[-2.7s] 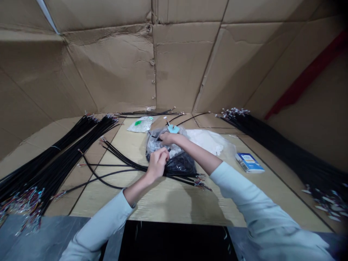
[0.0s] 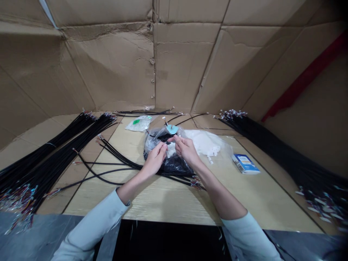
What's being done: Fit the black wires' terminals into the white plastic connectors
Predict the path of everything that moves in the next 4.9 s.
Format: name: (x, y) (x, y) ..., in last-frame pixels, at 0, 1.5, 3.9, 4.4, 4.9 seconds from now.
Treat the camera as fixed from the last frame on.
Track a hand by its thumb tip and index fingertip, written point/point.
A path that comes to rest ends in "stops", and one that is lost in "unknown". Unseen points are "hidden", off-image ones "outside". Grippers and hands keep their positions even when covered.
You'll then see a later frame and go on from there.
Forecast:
left hand: (167, 144)/(167, 151) (169, 147)/(169, 153) (168, 149)/(167, 153) (166, 150)/(167, 149) (170, 155)/(167, 152)
right hand: (174, 135)/(169, 142) (169, 143)/(164, 144) (169, 142)/(165, 147) (170, 142)/(166, 147) (173, 139)/(170, 144)

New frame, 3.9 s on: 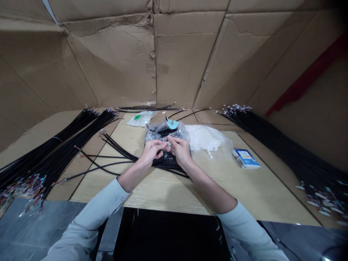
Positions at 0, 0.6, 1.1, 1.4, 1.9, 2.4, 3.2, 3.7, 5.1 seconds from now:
left hand: (168, 143)/(167, 147) (165, 143)/(166, 143) (169, 149)/(166, 146) (170, 144)/(168, 152) (165, 142)/(167, 141) (169, 141)/(169, 146) (169, 142)/(169, 146) (169, 141)/(169, 147) (173, 147)/(173, 151)
right hand: (168, 135)/(165, 141) (169, 136)/(165, 141) (172, 133)/(170, 138) (172, 134)/(169, 139) (172, 134)/(168, 138) (172, 133)/(167, 137) (170, 135)/(166, 138) (170, 136)/(165, 136) (178, 130)/(174, 135)

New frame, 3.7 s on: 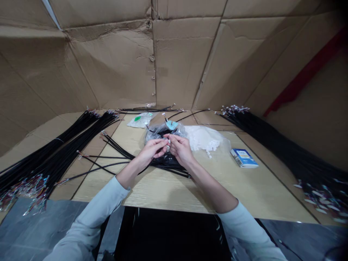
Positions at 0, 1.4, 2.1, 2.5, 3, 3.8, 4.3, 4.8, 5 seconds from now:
black cable with coloured wire ends: (116, 175) (120, 170) (122, 172) (120, 171) (123, 167) (119, 174) (118, 177) stops
left hand: (168, 141)/(168, 146) (172, 147)/(173, 150) (161, 156)/(158, 155) (161, 155)/(155, 153) (163, 141)/(163, 142) (171, 132)/(171, 134) (161, 128)/(162, 130) stops
right hand: (169, 136)/(164, 136) (176, 130)/(173, 135) (170, 135)/(167, 140) (163, 140)/(161, 146) (163, 139)/(164, 147) (182, 135)/(180, 135) (165, 125)/(163, 121) (164, 122)/(162, 120) (167, 120)/(165, 118)

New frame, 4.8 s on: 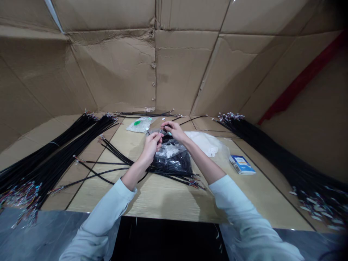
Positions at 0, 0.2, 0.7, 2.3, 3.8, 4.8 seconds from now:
left hand: (163, 135)/(163, 137) (163, 135)/(164, 137) (166, 139)/(167, 143) (174, 143)/(172, 149) unknown
right hand: (164, 127)/(163, 126) (168, 126)/(166, 123) (171, 135)/(173, 134) (179, 138)/(183, 146) (180, 142)/(184, 145) (177, 143)/(181, 147)

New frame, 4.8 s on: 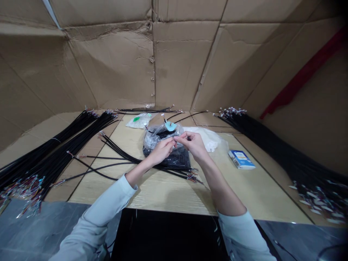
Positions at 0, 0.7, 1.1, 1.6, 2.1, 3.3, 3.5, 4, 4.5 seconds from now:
black cable with coloured wire ends: (116, 179) (116, 179) (119, 171) (118, 173) (119, 175) (120, 174) (120, 173) (120, 176) (118, 173)
left hand: (176, 141)/(175, 147) (162, 132)/(169, 137) (174, 142)/(176, 145) (174, 142)/(174, 144) (176, 142)/(175, 146) (176, 142)/(175, 148) (175, 142)/(175, 148) (175, 142)/(174, 148) (177, 142)/(175, 143)
right hand: (174, 137)/(178, 141) (169, 142)/(170, 146) (178, 135)/(180, 138) (177, 135)/(174, 136) (176, 136)/(177, 139) (178, 133)/(175, 137) (177, 133)/(174, 138) (175, 136)/(171, 139) (179, 134)/(175, 138)

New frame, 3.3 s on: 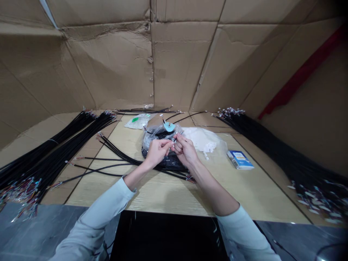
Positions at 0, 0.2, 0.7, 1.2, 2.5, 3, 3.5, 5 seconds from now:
black cable with coloured wire ends: (119, 175) (119, 175) (119, 178) (117, 176) (122, 171) (113, 175) (112, 180) (122, 171)
left hand: (174, 143)/(174, 149) (174, 143)/(174, 149) (174, 143)/(173, 149) (176, 143)/(174, 144) (177, 147)/(172, 152) (172, 139)/(170, 137) (167, 139)/(167, 138) (189, 175)/(188, 171)
right hand: (177, 134)/(174, 138) (176, 134)/(173, 138) (174, 137)/(170, 140) (178, 135)/(174, 139) (176, 135)/(172, 140) (161, 148)/(166, 153) (178, 145)/(178, 144) (184, 132)/(182, 139)

